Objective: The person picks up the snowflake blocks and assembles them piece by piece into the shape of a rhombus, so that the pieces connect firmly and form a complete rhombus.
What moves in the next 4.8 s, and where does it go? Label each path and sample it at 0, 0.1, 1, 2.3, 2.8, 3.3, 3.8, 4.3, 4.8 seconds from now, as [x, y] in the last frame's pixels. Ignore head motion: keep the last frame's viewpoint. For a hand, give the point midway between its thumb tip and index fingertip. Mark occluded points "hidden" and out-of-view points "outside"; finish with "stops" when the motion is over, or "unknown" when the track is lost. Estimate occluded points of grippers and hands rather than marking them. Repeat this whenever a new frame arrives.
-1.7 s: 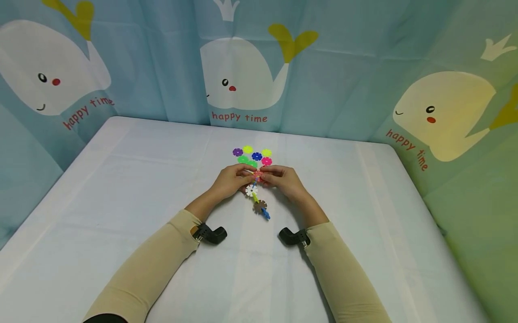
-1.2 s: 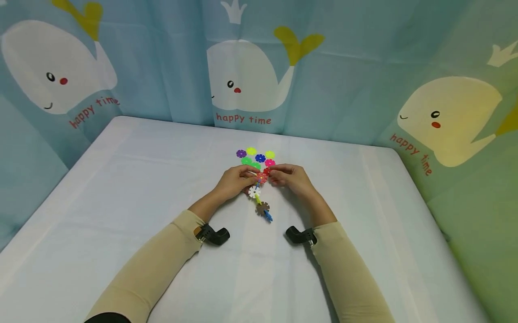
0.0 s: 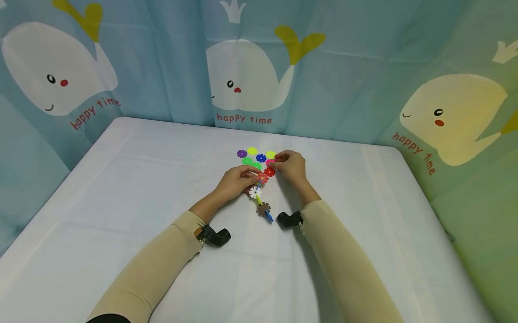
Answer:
pink snowflake block: [270, 163] [270, 163] [275, 163] [274, 169] [272, 170] [270, 172] [268, 173] stops
right hand: [283, 161] [282, 161] [285, 163] [285, 169] [283, 170] [282, 170] [281, 171] [278, 171] [277, 172]

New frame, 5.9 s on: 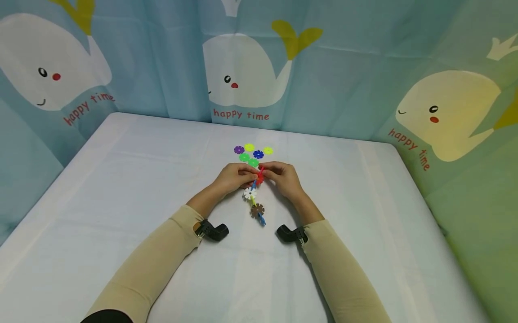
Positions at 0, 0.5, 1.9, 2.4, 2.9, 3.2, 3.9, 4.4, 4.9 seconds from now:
right hand: [271, 168] [280, 164] [275, 171] [276, 171] [278, 165] [280, 161] [278, 159] stops

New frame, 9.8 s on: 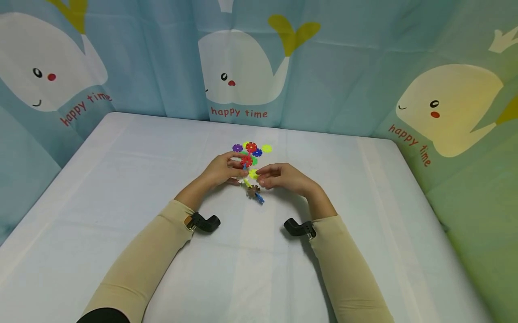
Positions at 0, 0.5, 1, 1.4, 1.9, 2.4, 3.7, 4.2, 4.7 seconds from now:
pink snowflake block: [249, 154] [246, 154] [246, 155] [245, 155] [244, 156] [239, 158] [237, 164] stops
red snowflake block: [251, 147] [247, 147] [248, 147] [246, 148] [244, 149] [239, 151] [237, 158] stops
left hand: [257, 165] [256, 165] [256, 163] [255, 164] [254, 162] [247, 154] stops
right hand: [268, 178] [266, 188] [265, 187] [266, 185] [266, 186] [264, 188] [267, 170] [263, 174] [264, 168]

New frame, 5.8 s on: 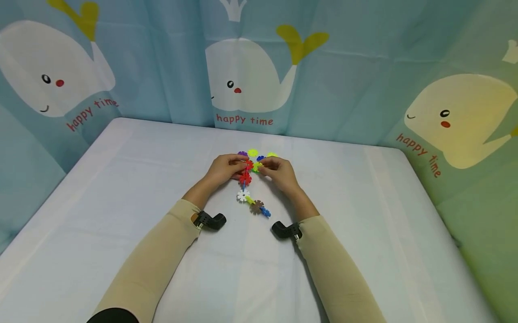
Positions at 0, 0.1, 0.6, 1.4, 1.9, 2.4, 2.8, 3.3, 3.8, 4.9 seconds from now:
right hand: [269, 166] [268, 166] [267, 167] [267, 167] [268, 167] [273, 164] [284, 149] [282, 153] [282, 155] [286, 159]

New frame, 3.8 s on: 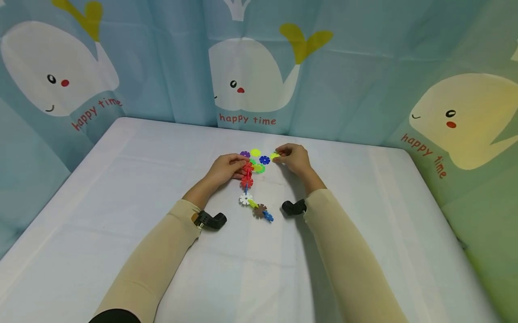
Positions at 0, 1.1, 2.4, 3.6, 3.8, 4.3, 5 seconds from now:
yellow snowflake block: [275, 156] [277, 161] [267, 171] [264, 171] [264, 172] [263, 171] [261, 168]
right hand: [285, 155] [289, 159] [280, 168] stops

